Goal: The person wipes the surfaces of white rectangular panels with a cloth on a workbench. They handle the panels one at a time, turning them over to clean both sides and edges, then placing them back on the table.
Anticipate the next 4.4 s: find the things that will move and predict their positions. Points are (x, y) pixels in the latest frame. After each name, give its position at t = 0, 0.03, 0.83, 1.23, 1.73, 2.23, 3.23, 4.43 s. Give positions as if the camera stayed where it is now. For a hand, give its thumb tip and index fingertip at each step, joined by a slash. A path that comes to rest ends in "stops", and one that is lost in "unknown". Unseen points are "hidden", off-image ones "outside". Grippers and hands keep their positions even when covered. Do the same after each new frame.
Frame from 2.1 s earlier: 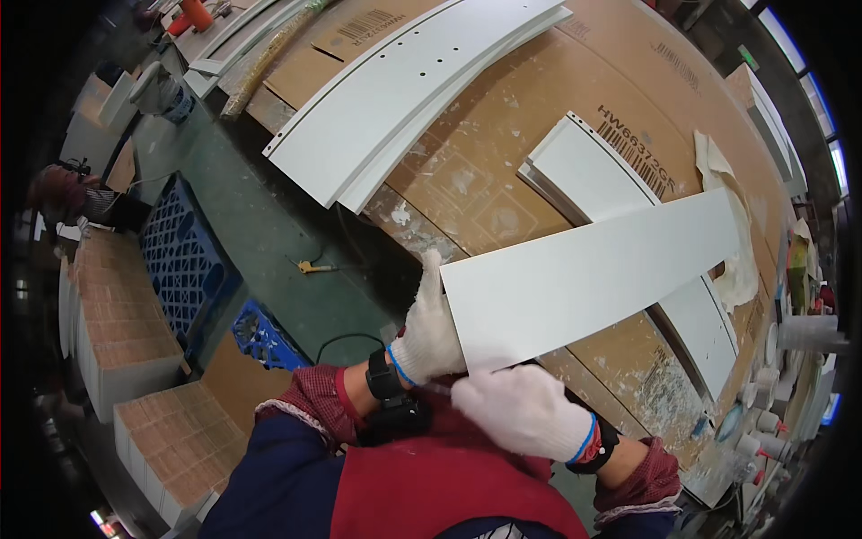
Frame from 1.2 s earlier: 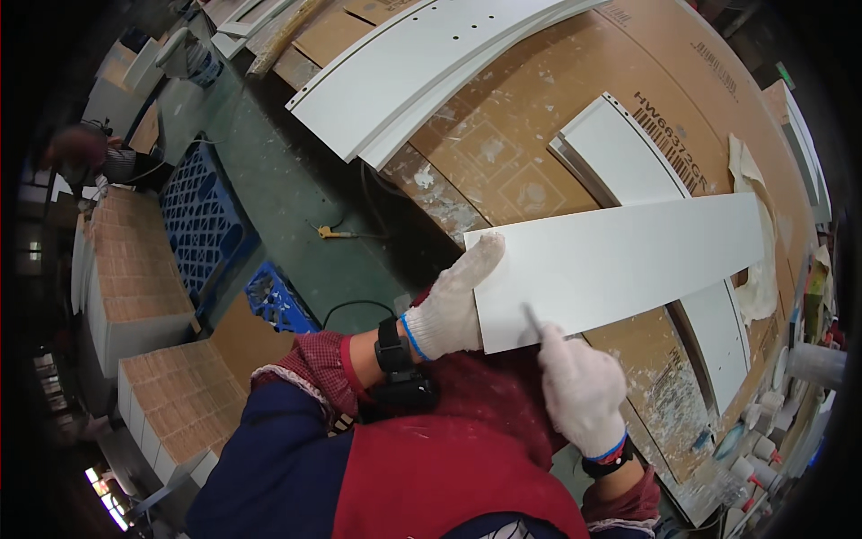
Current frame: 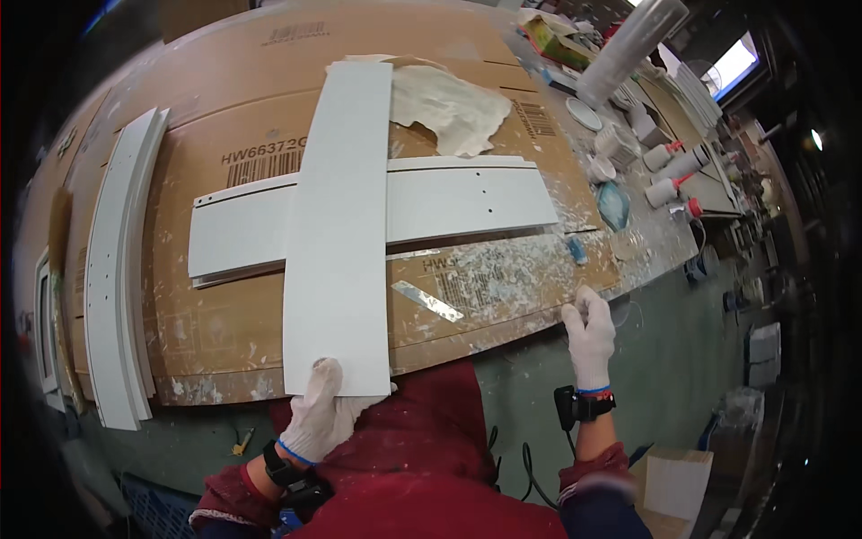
white rectangular panel: (339, 222) (337, 223) (348, 223) (350, 222) (347, 220) (335, 211) (300, 264) (303, 275)
small blue and white block: (576, 249) (576, 249) (518, 326) (444, 362) (435, 360) (548, 286) (590, 267) (590, 267)
clear bottle with red cap: (680, 212) (680, 212) (680, 212) (680, 212) (680, 212) (680, 212) (680, 211) (475, 125)
left hand: (329, 362)/(353, 347) (332, 361)/(355, 347) (374, 337)/(397, 329) (375, 332)/(403, 323) (373, 334)/(400, 323) (333, 342)/(351, 330) (203, 441)/(209, 429) (198, 454)/(205, 442)
right hand: (568, 313)/(580, 296) (567, 312)/(583, 294) (531, 333)/(528, 305) (458, 365)/(461, 349) (450, 365)/(458, 348) (559, 293)/(559, 281) (655, 224)/(675, 245) (502, 139)/(488, 107)

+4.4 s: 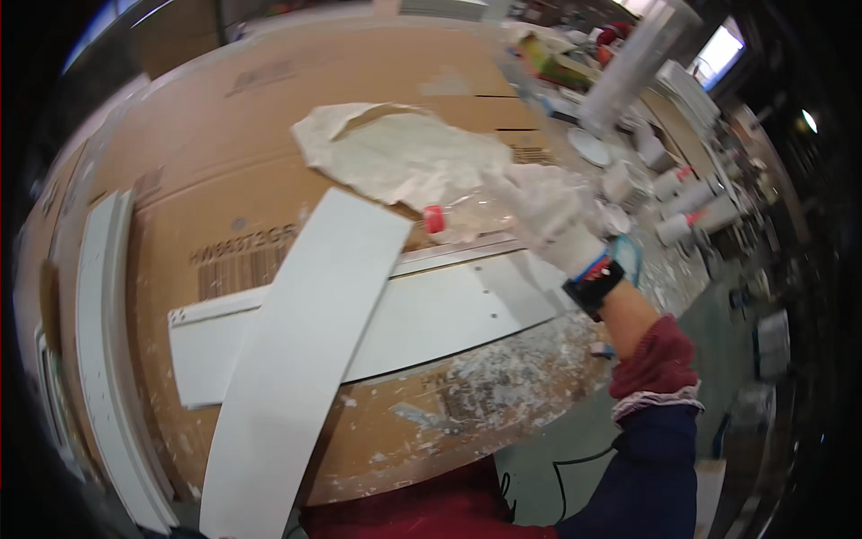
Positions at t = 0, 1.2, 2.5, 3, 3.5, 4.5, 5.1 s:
white rectangular panel: (299, 350) (272, 319) (308, 373) (327, 374) (328, 367) (330, 382) (321, 368)
cream cloth: (404, 155) (404, 155) (351, 213) (350, 184) (337, 156) (363, 202) (416, 115)
clear bottle with red cap: (469, 217) (700, 271) stops
left hand: (228, 536)/(231, 521) (236, 490)/(238, 471) outside/(275, 538) outside outside outside outside/(269, 527)
right hand: (502, 207)/(482, 170) (660, 292)/(691, 290) (358, 231)/(361, 218) (352, 220)/(351, 198) (360, 183)/(346, 166) (339, 230)/(345, 231) (422, 98)/(413, 94)

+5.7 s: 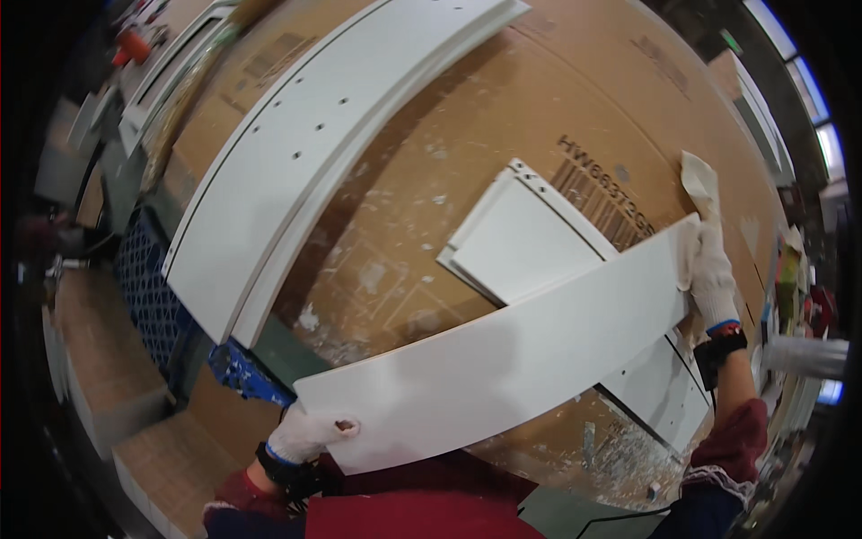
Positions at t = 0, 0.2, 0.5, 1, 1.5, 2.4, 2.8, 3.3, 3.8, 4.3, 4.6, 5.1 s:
white rectangular panel: (532, 357) (503, 374) (563, 357) (522, 361) (533, 337) (536, 308) (524, 288) (504, 269) (500, 280) (506, 289) (506, 296) (506, 301)
cream cloth: (698, 216) (684, 235) (483, 294) (605, 214) (661, 271) (708, 219) (732, 265) stops
small blue and white block: hidden hidden hidden hidden hidden hidden hidden (649, 488) (675, 482) (717, 310) (711, 293) (706, 292)
left hand: (357, 427)/(355, 412) (380, 428)/(380, 389) (392, 423)/(397, 382) (372, 421)/(374, 384) (364, 421)/(367, 391) (328, 406)/(325, 407) (320, 385)/(319, 384) (321, 370)/(326, 364) (289, 381)/(302, 369) (285, 384)/(297, 372) (283, 393)/(296, 376) (280, 389)/(293, 376)
right hand: (695, 244)/(694, 236) (666, 252)/(666, 245) (392, 403)/(374, 386) (657, 270)/(652, 261) (700, 278)/(694, 266) (720, 256)/(723, 248) (742, 342)/(750, 327) (661, 492)/(670, 487) (665, 486)/(678, 478) (728, 317)/(727, 312) (722, 288)/(718, 294) (720, 285)/(717, 292)

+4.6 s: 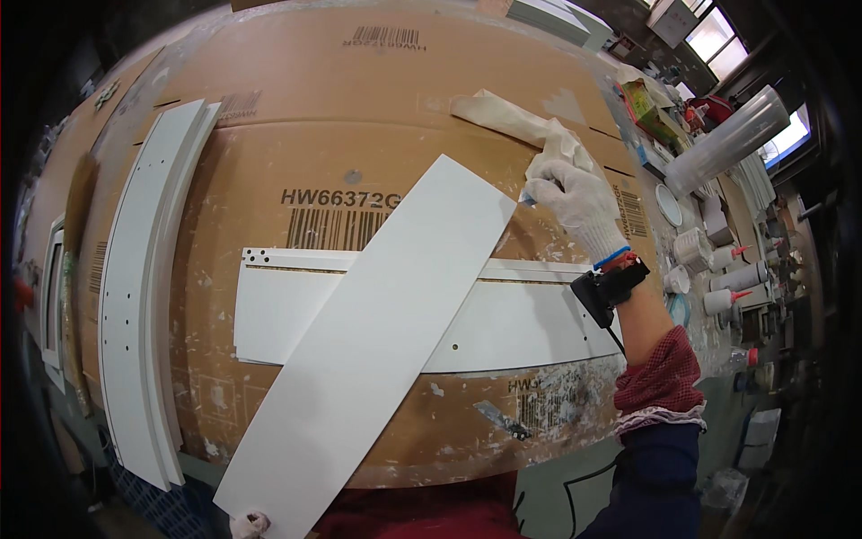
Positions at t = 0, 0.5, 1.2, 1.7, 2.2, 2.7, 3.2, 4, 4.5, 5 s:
white rectangular panel: (373, 334) (377, 337) (376, 342) (365, 362) (415, 404) (408, 397) (420, 377) (412, 368) (412, 387) (417, 379)
small blue and white block: (527, 198) (524, 201) (677, 325) (649, 361) (648, 371) stops
left hand: (256, 513)/(263, 496) (252, 511)/(261, 497) (256, 509)/(260, 508) (267, 500)/(263, 491) outside/(274, 526) (245, 524)/(217, 497) (291, 508)/(290, 491) (281, 509)/(281, 500) (291, 512)/(287, 505) (275, 508)/(277, 500)
right hand: (534, 184)/(541, 191) (532, 184)/(540, 190) (673, 329)/(676, 330) (660, 353)/(667, 346) (541, 394)/(502, 356) (481, 385)/(462, 355) (469, 390)/(449, 372) (394, 476)/(347, 410) (530, 228)/(550, 178) (503, 358)/(491, 286)

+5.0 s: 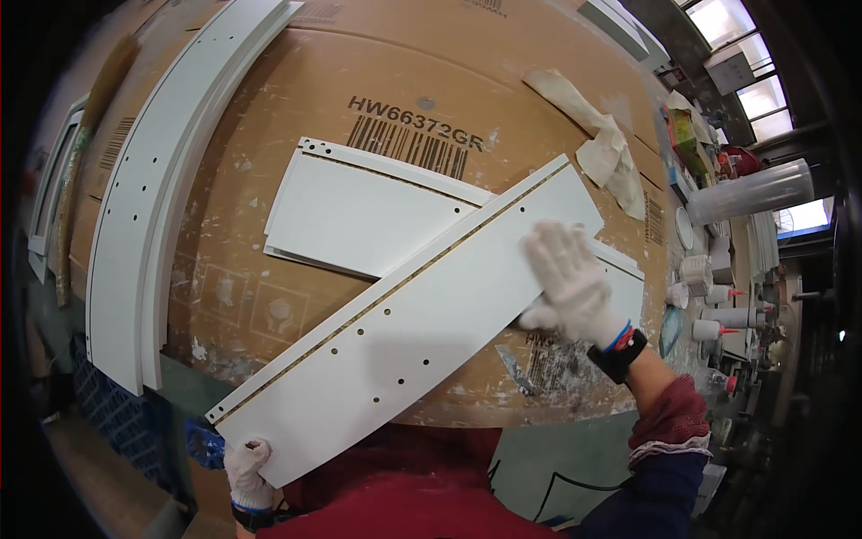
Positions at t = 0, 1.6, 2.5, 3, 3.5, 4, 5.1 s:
white rectangular panel: (431, 317) (410, 312) (249, 199) (135, 179) (155, 154) stops
white rectangular panel: (438, 218) (438, 218) (438, 218) (438, 218) (438, 218) (492, 250) (421, 319)
left hand: (248, 433)/(251, 425) (222, 418)/(280, 363) (160, 414)/(164, 401) (89, 349)/(99, 326) (164, 453)/(172, 402) (293, 230)/(261, 188) (213, 364)/(219, 354)
right hand: (525, 310)/(532, 238) (343, 396)/(320, 318) (428, 443)/(411, 423) (435, 436)/(417, 415) (574, 367)/(569, 346) (627, 317)/(636, 300) (605, 161)/(625, 131)

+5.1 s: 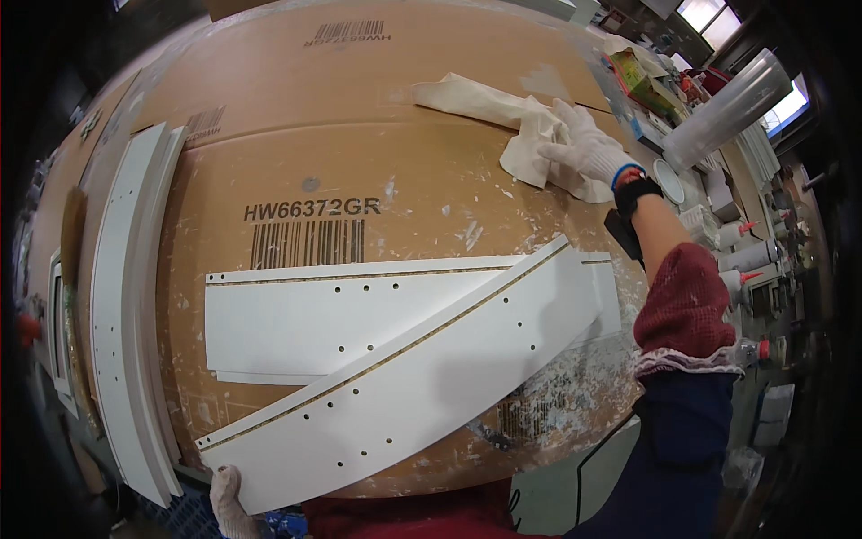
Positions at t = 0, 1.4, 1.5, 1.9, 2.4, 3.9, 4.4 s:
white rectangular panel: (411, 377) (405, 389) (422, 378) (393, 397) (370, 407) (379, 398) (398, 370)
cream cloth: (525, 135) (556, 241) (587, 240) (422, 326) (492, 287) (306, 513) (465, 214)
left hand: (224, 467)/(230, 456) (257, 481)/(248, 462) (264, 481)/(251, 460) (257, 463)/(267, 454) (297, 476)/(258, 444) (268, 485)/(270, 450) (274, 468)/(278, 453)
right hand: (545, 153)/(559, 107) (532, 266)/(527, 239) (570, 243)/(570, 218) (416, 380)/(387, 362) (483, 309)/(501, 258) (311, 524)/(286, 508) (569, 250)/(601, 202)

